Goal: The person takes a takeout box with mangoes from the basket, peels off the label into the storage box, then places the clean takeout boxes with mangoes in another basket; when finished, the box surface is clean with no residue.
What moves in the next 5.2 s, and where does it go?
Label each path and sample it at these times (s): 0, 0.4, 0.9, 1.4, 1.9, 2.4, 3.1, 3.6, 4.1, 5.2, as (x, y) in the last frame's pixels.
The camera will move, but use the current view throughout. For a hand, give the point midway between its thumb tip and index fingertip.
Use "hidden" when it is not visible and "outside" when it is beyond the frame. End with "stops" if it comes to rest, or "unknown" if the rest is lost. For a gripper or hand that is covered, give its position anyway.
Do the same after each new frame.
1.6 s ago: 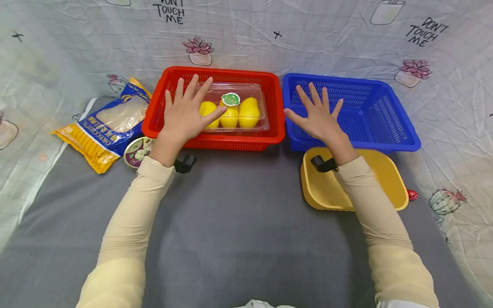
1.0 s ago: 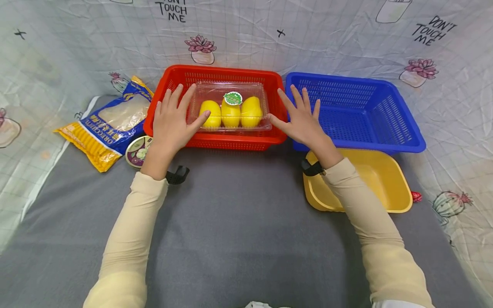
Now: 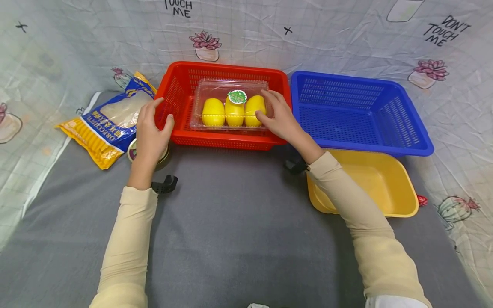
clear plastic takeout box of three mangoes: (231, 106) (231, 106) (230, 106) (226, 107) (224, 108) (220, 109) (220, 110) (218, 106) (216, 99) (217, 96)
round green and white sticker label: (237, 97) (237, 97) (236, 97) (234, 99) (231, 99) (226, 101) (224, 100) (225, 97) (225, 89) (227, 86)

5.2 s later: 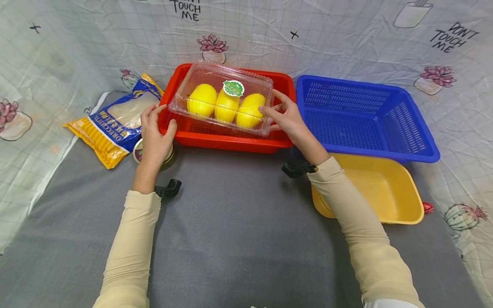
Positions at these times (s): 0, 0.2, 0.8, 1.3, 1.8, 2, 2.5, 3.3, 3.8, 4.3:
clear plastic takeout box of three mangoes: (223, 98) (225, 97) (227, 96) (228, 95) (228, 99) (228, 101) (231, 105) (240, 112) (248, 121) (252, 133)
round green and white sticker label: (233, 88) (236, 86) (238, 83) (239, 83) (238, 88) (238, 91) (243, 93) (253, 101) (258, 110) (263, 123)
left hand: (167, 112) (167, 110) (160, 102) (165, 100) (175, 103) (180, 106) (184, 110) (194, 118) (198, 132) (201, 144)
right hand: (265, 97) (268, 96) (272, 94) (276, 94) (277, 97) (277, 99) (282, 105) (293, 114) (300, 123) (305, 136)

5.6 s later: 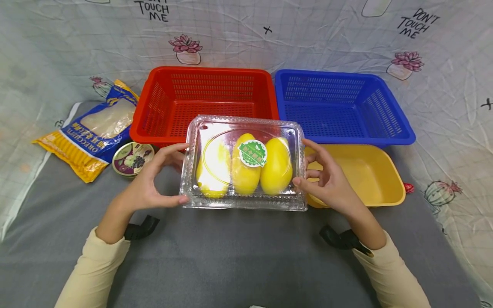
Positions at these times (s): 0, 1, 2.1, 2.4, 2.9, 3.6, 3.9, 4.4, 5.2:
clear plastic takeout box of three mangoes: (244, 163) (246, 183) (238, 185) (238, 185) (238, 185) (242, 185) stops
round green and white sticker label: (253, 153) (253, 173) (243, 174) (243, 174) (246, 174) stops
left hand: (185, 173) (190, 187) (187, 186) (187, 187) (187, 179) (199, 180) stops
right hand: (297, 161) (294, 181) (280, 181) (280, 183) (289, 178) (264, 174) (259, 173) (253, 171) (253, 173)

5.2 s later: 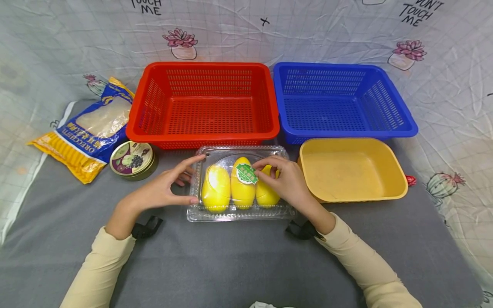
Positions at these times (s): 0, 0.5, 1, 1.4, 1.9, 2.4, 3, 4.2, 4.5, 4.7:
round green and white sticker label: (246, 175) (248, 179) (259, 176) (270, 174) (293, 174) (315, 170) (324, 166) (338, 174) stops
right hand: (253, 171) (256, 174) (268, 171) (280, 169) (302, 168) (326, 166) (334, 165) (345, 170) stops

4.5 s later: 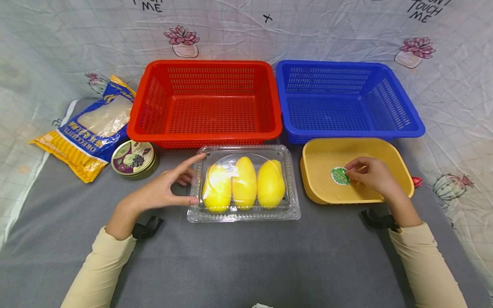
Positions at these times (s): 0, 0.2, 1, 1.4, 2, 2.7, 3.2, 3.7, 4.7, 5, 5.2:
right hand: (346, 172) (346, 172) (352, 165) (363, 160) (389, 142) (406, 136) (415, 133) (413, 130) stops

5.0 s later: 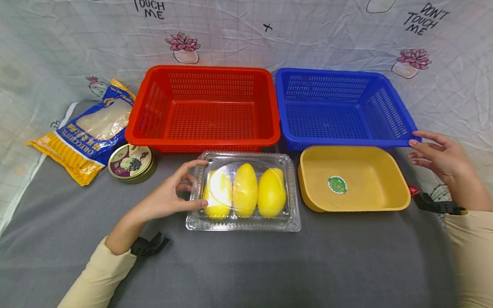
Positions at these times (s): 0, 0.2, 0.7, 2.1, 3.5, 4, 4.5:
clear plastic takeout box of three mangoes: (244, 191) (244, 191) (245, 188) (263, 187) (289, 152) (304, 139) (318, 119)
left hand: (203, 183) (203, 182) (202, 178) (211, 166) (236, 135) (250, 127) (262, 111)

